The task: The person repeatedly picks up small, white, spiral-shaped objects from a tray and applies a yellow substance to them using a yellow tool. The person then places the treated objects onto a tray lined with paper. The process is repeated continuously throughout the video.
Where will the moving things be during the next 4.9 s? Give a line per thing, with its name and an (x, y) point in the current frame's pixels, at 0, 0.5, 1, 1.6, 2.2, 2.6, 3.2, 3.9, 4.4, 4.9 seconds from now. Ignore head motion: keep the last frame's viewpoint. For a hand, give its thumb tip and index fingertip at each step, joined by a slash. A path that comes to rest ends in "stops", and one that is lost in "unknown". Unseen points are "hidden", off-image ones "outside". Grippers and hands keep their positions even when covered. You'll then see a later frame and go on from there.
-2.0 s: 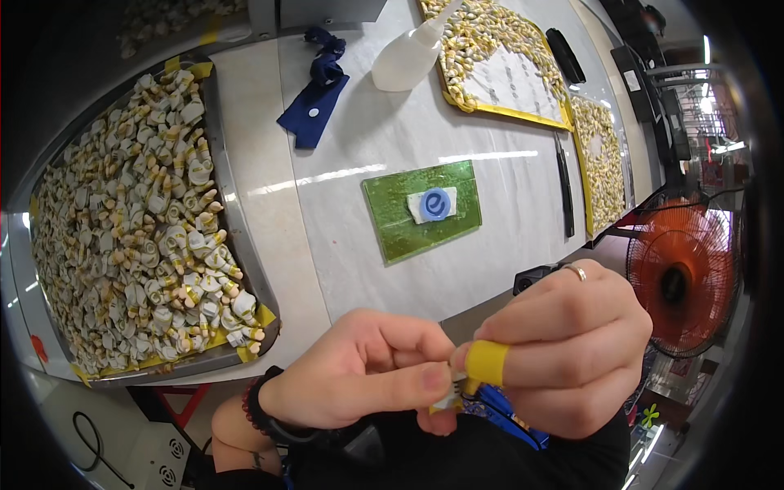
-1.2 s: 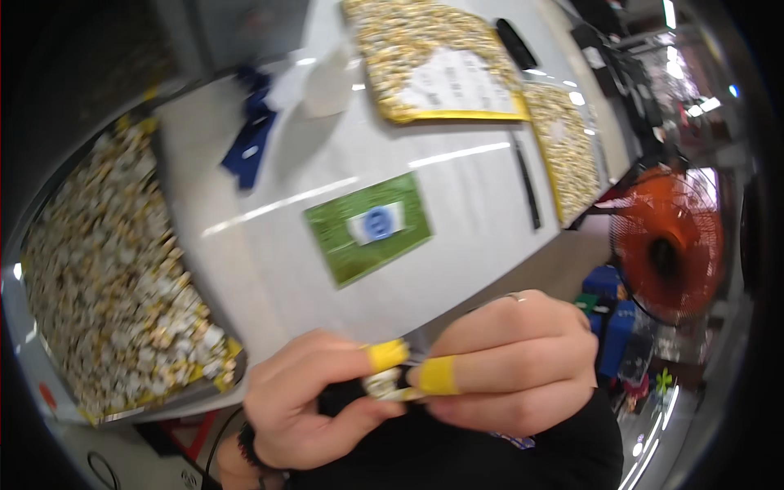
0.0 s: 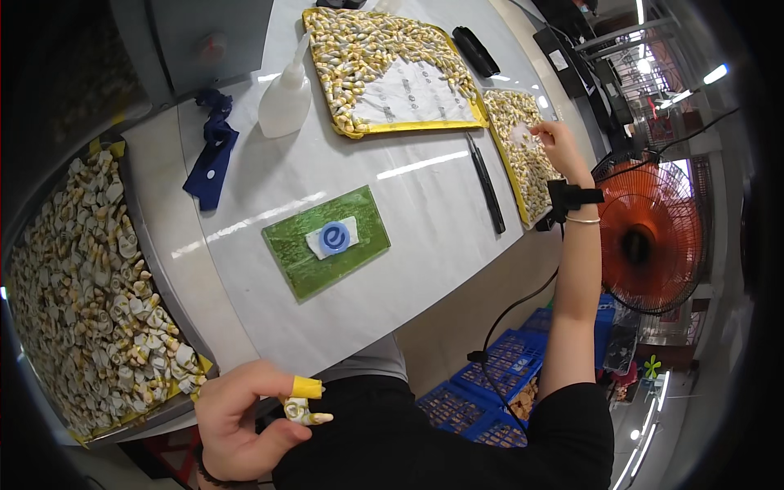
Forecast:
white and yellow figurine torso: (296, 409) (311, 406) (280, 411) (308, 409) (336, 421) (343, 433) (321, 406) (344, 421) (340, 411) (347, 417)
small white and yellow figurine arm: (320, 418) (337, 414) (307, 419) (337, 422) (367, 426) (372, 439) (327, 431) (357, 426) (349, 417) (364, 423)
small white and yellow figurine arm: hidden (391, 263) (375, 313) (346, 399) (347, 406) (350, 416) (346, 423) (368, 438) (358, 432) (371, 439)
left hand: (313, 427)/(293, 388) (328, 429)/(310, 384) (302, 441)/(285, 384) (335, 421)/(302, 386) (358, 424)/(340, 398) (363, 429)/(335, 407) (345, 425)/(312, 377) (359, 432)/(333, 402) (349, 428)/(324, 394) (356, 431)/(332, 402)
right hand: (541, 133)/(536, 129) (411, 262)/(400, 252) (366, 242)/(354, 238) (360, 384)/(355, 382) (369, 403)/(366, 397) (376, 416)/(371, 408) (370, 411)/(366, 398) (352, 423)/(357, 411) (365, 425)/(371, 406) (372, 421)/(367, 409)

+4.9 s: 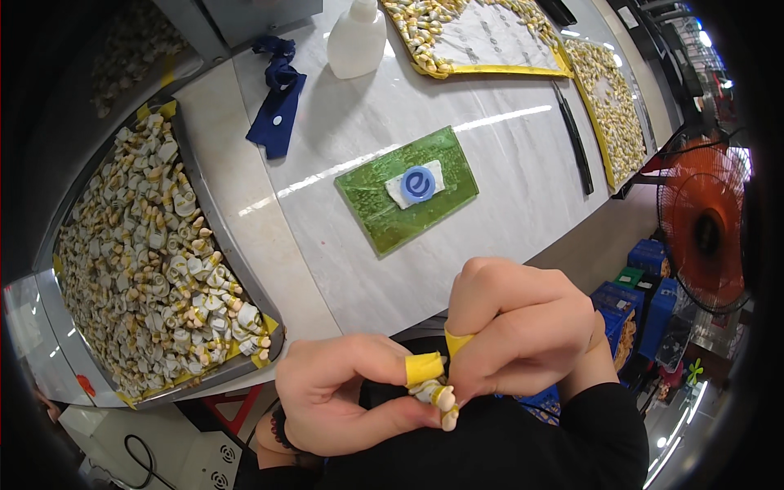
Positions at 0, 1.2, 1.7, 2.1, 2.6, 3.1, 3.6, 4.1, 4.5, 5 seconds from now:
white and yellow figurine torso: (428, 391) (85, 113) hidden hidden hidden hidden hidden hidden hidden hidden
white and yellow figurine torso: hidden hidden hidden (366, 441) (415, 374) (375, 357) (383, 357) (409, 346) (413, 352) (423, 362)
small white and yellow figurine arm: hidden hidden hidden hidden hidden hidden hidden (405, 325) (409, 337) (425, 346)
left hand: (433, 407)/(413, 372) (79, 134)/(74, 108) (64, 172)/(72, 152) (386, 478)/(377, 438) (419, 403)/(421, 347) (370, 389)/(380, 330) (356, 368)/(389, 330) (380, 325)/(406, 338) (383, 322)/(414, 345) (396, 334)/(424, 353)
right hand: (454, 398)/(453, 385) (495, 338)/(499, 317) (584, 73)/(586, 64) (525, 24)/(521, 19) (520, 29)/(518, 26) (467, 183)/(455, 178) (453, 188)/(434, 183) (447, 310)/(431, 317) (439, 321)/(422, 324) (436, 332)/(433, 326)

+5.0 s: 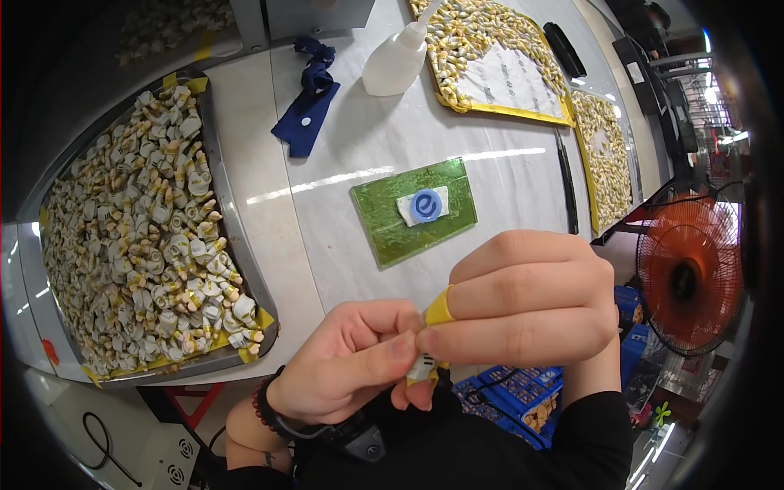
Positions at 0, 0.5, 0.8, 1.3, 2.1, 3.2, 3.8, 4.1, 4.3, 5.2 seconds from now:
white and yellow figurine torso: (421, 366) (420, 350) (424, 365) (390, 355) (392, 367) (375, 367) (395, 344) (395, 346) (398, 377) (412, 355)
small white and yellow figurine arm: (430, 348) (442, 357) (453, 374) (400, 367) (410, 383) (398, 384) (395, 336) (401, 349) (429, 389) (433, 376)
small white and yellow figurine arm: hidden hidden hidden hidden (500, 195) (432, 237) (421, 333) (419, 339) (424, 361) (435, 351)
left hand: (401, 337)/(420, 360) (427, 378)/(422, 329) (440, 377)/(420, 336) (401, 380)/(394, 322) (408, 385)/(396, 338) (387, 396)/(360, 335) (367, 352)/(393, 327) (378, 363)/(391, 327) (418, 399)/(401, 361) (433, 365)/(400, 320)
right hand: (439, 338)/(440, 329) (468, 344)/(465, 336) (482, 369)/(481, 353) (612, 154)/(612, 145) (523, 194)/(524, 178) (459, 250)/(459, 237) (447, 335)/(445, 331) (437, 346)/(448, 338) (435, 359)/(450, 353) (442, 356)/(452, 347)

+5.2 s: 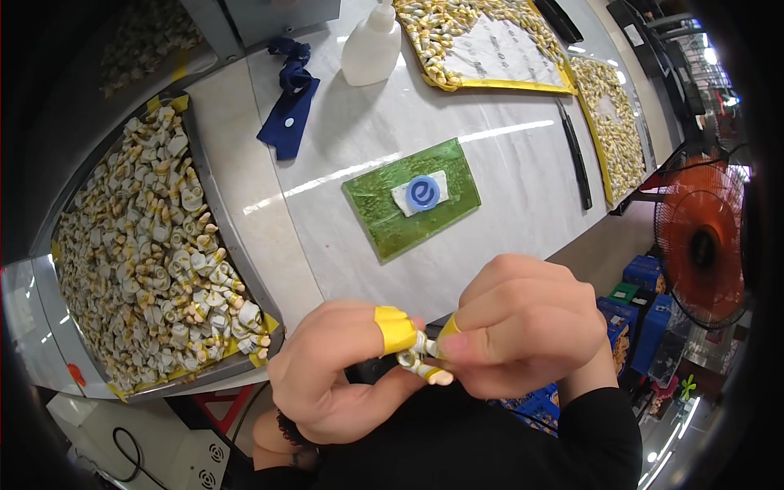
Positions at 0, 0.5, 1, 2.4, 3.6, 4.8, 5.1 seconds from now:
white and yellow figurine torso: (413, 354) (422, 371) (421, 384) hidden hidden hidden hidden
small white and yellow figurine arm: (434, 349) (444, 393) (440, 407) hidden hidden hidden hidden
translucent white glue bottle: (371, 50) (371, 50) (371, 50) (526, 225) (531, 220) (376, 33) (376, 37)
white and yellow figurine torso: hidden hidden hidden hidden (301, 450) (347, 431) (340, 419)
left hand: (437, 362)/(396, 319) (431, 392)/(418, 356) (425, 401)/(420, 370) (122, 76)/(121, 66) (325, 470)/(345, 442) (362, 461)/(369, 410) (346, 449)/(349, 398)
right hand: (443, 354)/(450, 346) (447, 394)/(454, 368) (444, 397)/(448, 372) (514, 245)/(526, 214) (520, 243)/(532, 209) (393, 49)/(423, 35) (481, 30)/(470, 7)

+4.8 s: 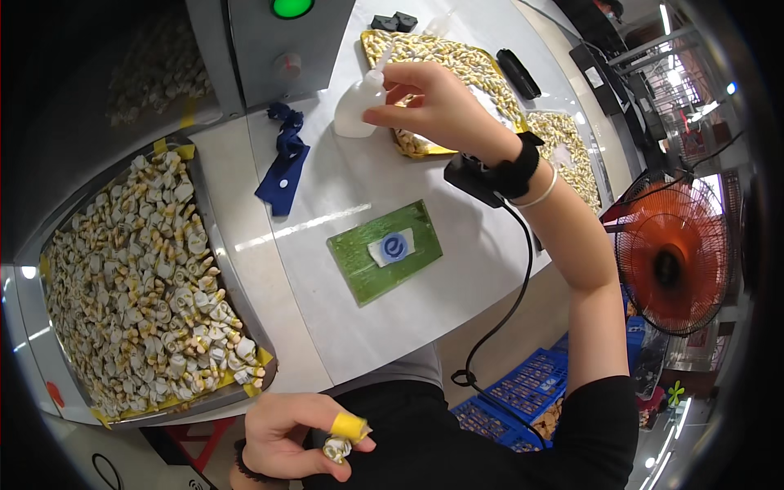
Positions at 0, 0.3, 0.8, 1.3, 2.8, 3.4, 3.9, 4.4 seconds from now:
white and yellow figurine torso: (337, 448) (332, 436) (363, 432) (336, 400) (373, 376) (384, 392) (396, 392) (399, 391)
small white and yellow figurine arm: hidden hidden hidden (432, 237) (372, 359) (378, 374) hidden hidden
left hand: (352, 474)/(355, 429) (339, 462)/(338, 417) (369, 459)/(364, 415) (342, 426)/(333, 384) (341, 361)/(384, 373) (359, 373)/(398, 386) (374, 374)/(407, 386) (387, 376)/(406, 378)
right hand: (373, 121)/(399, 107) (449, 97)/(441, 76) (451, 95)/(452, 89) (451, 229)/(440, 226) (400, 345)/(388, 349) (395, 367)/(386, 362) (403, 369)/(395, 362) (407, 369)/(401, 361)

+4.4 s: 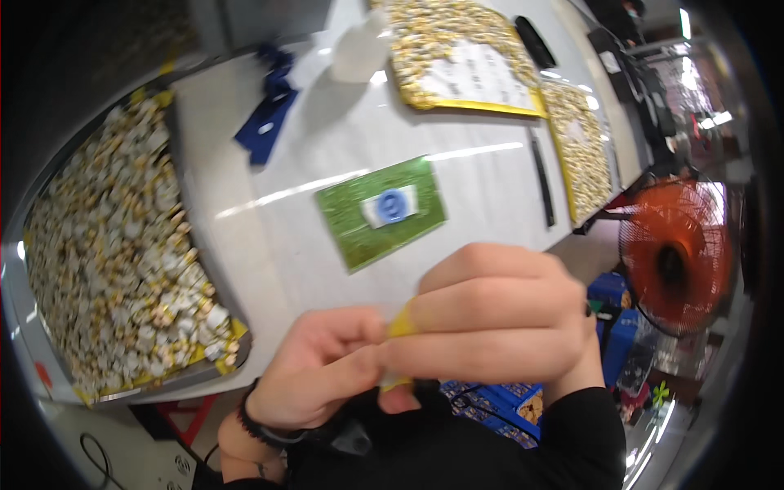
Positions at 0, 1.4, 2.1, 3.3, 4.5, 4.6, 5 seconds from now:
white and yellow figurine torso: (393, 379) (320, 387) (308, 396) (380, 413) (376, 402) (382, 403) (344, 400)
small white and yellow figurine arm: hidden (328, 404) (331, 413) (409, 416) (388, 411) (394, 413) (360, 412)
small white and yellow figurine arm: hidden (443, 231) hidden (385, 398) (395, 426) (401, 427) (364, 423)
left hand: (380, 360)/(401, 362) (308, 422)/(326, 361) (324, 433)/(313, 361) (397, 413)/(366, 392) (383, 419)/(375, 390) (388, 421)/(379, 393) (335, 412)/(319, 385)
right hand: (404, 353)/(397, 345) (465, 234)/(458, 216) (436, 218)/(414, 205) (408, 394)/(403, 386) (396, 419)/(399, 398) (394, 417)/(400, 400) (403, 417)/(377, 390)

